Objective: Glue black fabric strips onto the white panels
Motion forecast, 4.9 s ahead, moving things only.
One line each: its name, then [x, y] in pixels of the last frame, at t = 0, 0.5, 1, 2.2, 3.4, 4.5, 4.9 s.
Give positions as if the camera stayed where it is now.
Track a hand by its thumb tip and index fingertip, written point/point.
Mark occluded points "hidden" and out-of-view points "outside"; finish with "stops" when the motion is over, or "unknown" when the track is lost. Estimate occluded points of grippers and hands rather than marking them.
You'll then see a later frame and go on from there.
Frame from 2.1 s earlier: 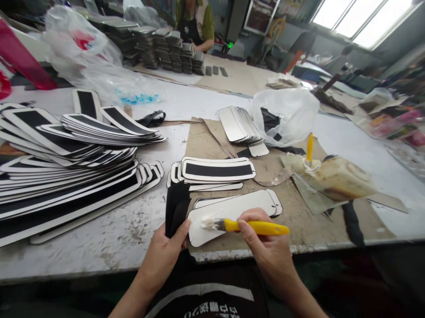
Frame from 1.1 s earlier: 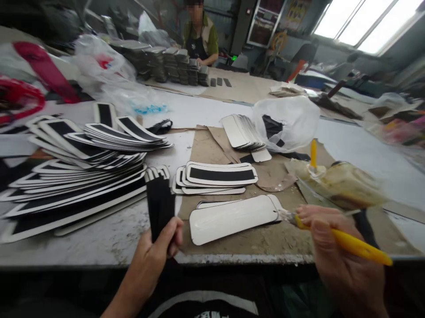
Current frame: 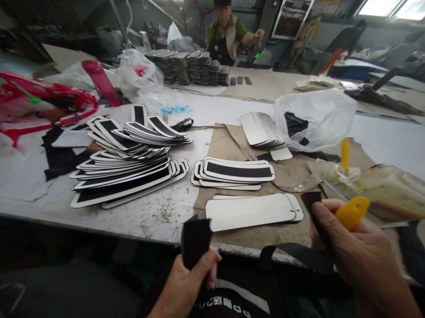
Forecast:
yellow glue brush: [349, 213] [224, 203] [218, 205] [277, 199] [324, 222] [316, 240] [313, 234]
bunch of black fabric strips: [196, 243] [189, 202] [193, 200] [194, 201] hidden [188, 202] [187, 197]
white panel: [250, 212] [250, 212] [250, 212] [242, 211] [245, 218] [250, 223] [244, 218]
black fabric strip: [315, 252] [242, 223] [236, 221] [240, 215] [243, 220] [249, 224] [243, 218]
left hand: [216, 246]/[219, 261] [208, 214]/[206, 216] [211, 211]/[207, 214] [211, 214]/[203, 221] unknown
right hand: [308, 208]/[307, 211] [218, 208]/[222, 213] [217, 208]/[217, 208] [271, 202]/[277, 204] [301, 209]/[308, 223] [304, 221]/[308, 241] [300, 211]/[302, 232]

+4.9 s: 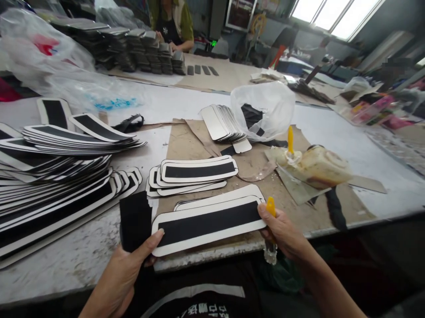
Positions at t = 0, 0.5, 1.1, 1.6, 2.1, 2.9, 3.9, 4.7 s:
yellow glue brush: [271, 224] [271, 172] [218, 212] [255, 201] [282, 203] [214, 241] [277, 209] [190, 210]
bunch of black fabric strips: [135, 221] [116, 190] [157, 216] [158, 214] [159, 213] [174, 243] [147, 267] [150, 220]
white panel: [209, 225] [191, 174] stops
black fabric strip: [209, 224] [191, 174] stops
black fabric strip: hidden hidden hidden hidden hidden hidden [264, 248] [209, 223]
left hand: [165, 230]/[158, 221] [145, 186]/[142, 192] [179, 221]/[178, 219] [179, 224]/[174, 230] [178, 222]/[173, 224] [200, 252]/[207, 281] [174, 271]/[180, 278] [176, 225]/[172, 231]
right hand: [259, 205]/[263, 223] [257, 162]/[255, 173] [230, 196]/[218, 203] [253, 193]/[250, 195] [271, 198]/[271, 196] [187, 246]/[198, 245] [250, 211]/[254, 219] [184, 217]/[190, 220]

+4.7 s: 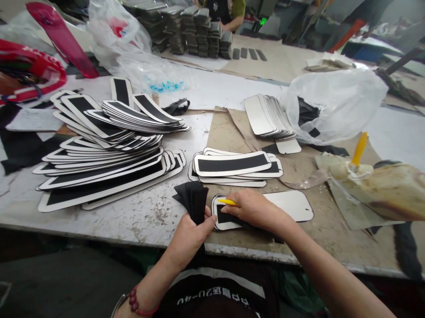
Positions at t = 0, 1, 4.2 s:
yellow glue brush: [230, 202] [294, 197] [343, 237]
bunch of black fabric strips: [194, 202] [197, 196] [189, 216]
white panel: [264, 208] [264, 208] [260, 224]
black fabric strip: [249, 221] [251, 209] [260, 224]
left hand: [218, 214]/[213, 219] [222, 213]/[213, 217] [211, 219]/[200, 216]
right hand: [225, 208]/[229, 212] [287, 199]/[294, 201] [318, 223]/[321, 239]

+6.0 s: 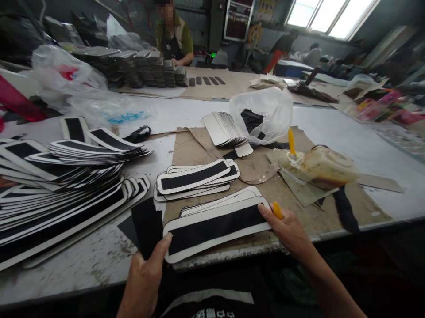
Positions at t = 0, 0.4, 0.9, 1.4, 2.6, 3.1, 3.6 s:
yellow glue brush: [278, 213] [273, 213] [283, 222] [275, 223] [270, 221] stops
bunch of black fabric strips: [146, 228] [139, 232] [137, 232] [139, 233] [138, 225] [134, 226] [134, 226]
white panel: [218, 229] [216, 230] [221, 238] [214, 239] [214, 229] [208, 230] [211, 231]
black fabric strip: [218, 229] [216, 230] [221, 238] [214, 238] [214, 228] [208, 229] [211, 230]
left hand: [173, 232]/[171, 225] [171, 235]/[167, 226] [169, 236]/[167, 229] [170, 237]/[167, 229] [164, 227]/[166, 219] [166, 231]/[161, 220] [165, 235]/[163, 224]
right hand: [261, 207]/[271, 223] [255, 210]/[266, 223] [258, 220]/[255, 224] [257, 219]/[254, 223] [255, 211]/[248, 212] [249, 212]/[251, 221] [252, 213]/[247, 216]

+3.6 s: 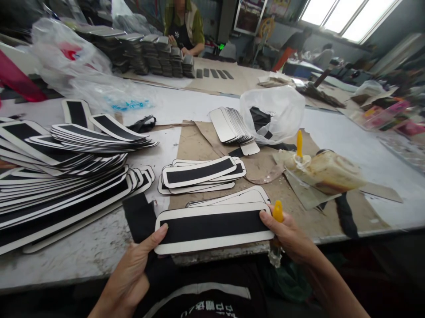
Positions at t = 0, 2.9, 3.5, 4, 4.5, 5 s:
yellow glue brush: [278, 222] hidden [244, 218] [277, 212] [307, 226] [203, 241]
bunch of black fabric strips: [140, 218] [172, 209] [172, 212] [170, 212] [157, 211] [165, 242]
white panel: [214, 227] [193, 166] stops
white panel: [232, 198] [225, 214] [222, 216] [221, 219] [220, 213] [225, 211]
black fabric strip: [214, 226] [193, 166] stops
left hand: [171, 229]/[168, 217] [187, 215]/[177, 237] [182, 218]/[174, 238] [184, 218]/[174, 241] [176, 213]/[171, 236] [181, 253]/[185, 293]

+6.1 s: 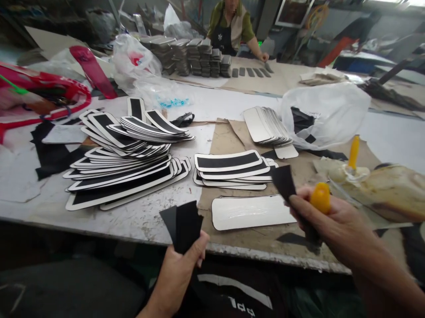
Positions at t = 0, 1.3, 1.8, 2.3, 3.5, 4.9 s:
yellow glue brush: [319, 201] [242, 202] [297, 201] [292, 198] [323, 246] [306, 194]
bunch of black fabric strips: [184, 227] [203, 199] [201, 200] [203, 199] [189, 206] [181, 187]
white panel: [254, 212] [254, 212] [252, 210] [249, 208] [253, 219] [245, 187]
black fabric strip: [307, 226] [247, 217] [252, 210] [249, 208] [253, 219] [245, 187]
left hand: [208, 235]/[207, 247] [220, 207]/[216, 205] [220, 210]/[213, 215] [221, 210]/[210, 221] [212, 222]/[208, 217] [198, 190]/[189, 202]
right hand: [280, 201]/[285, 211] [239, 211]/[245, 213] [293, 202]/[297, 206] [286, 200]/[292, 203] [313, 211]/[317, 226] [289, 172]/[296, 194]

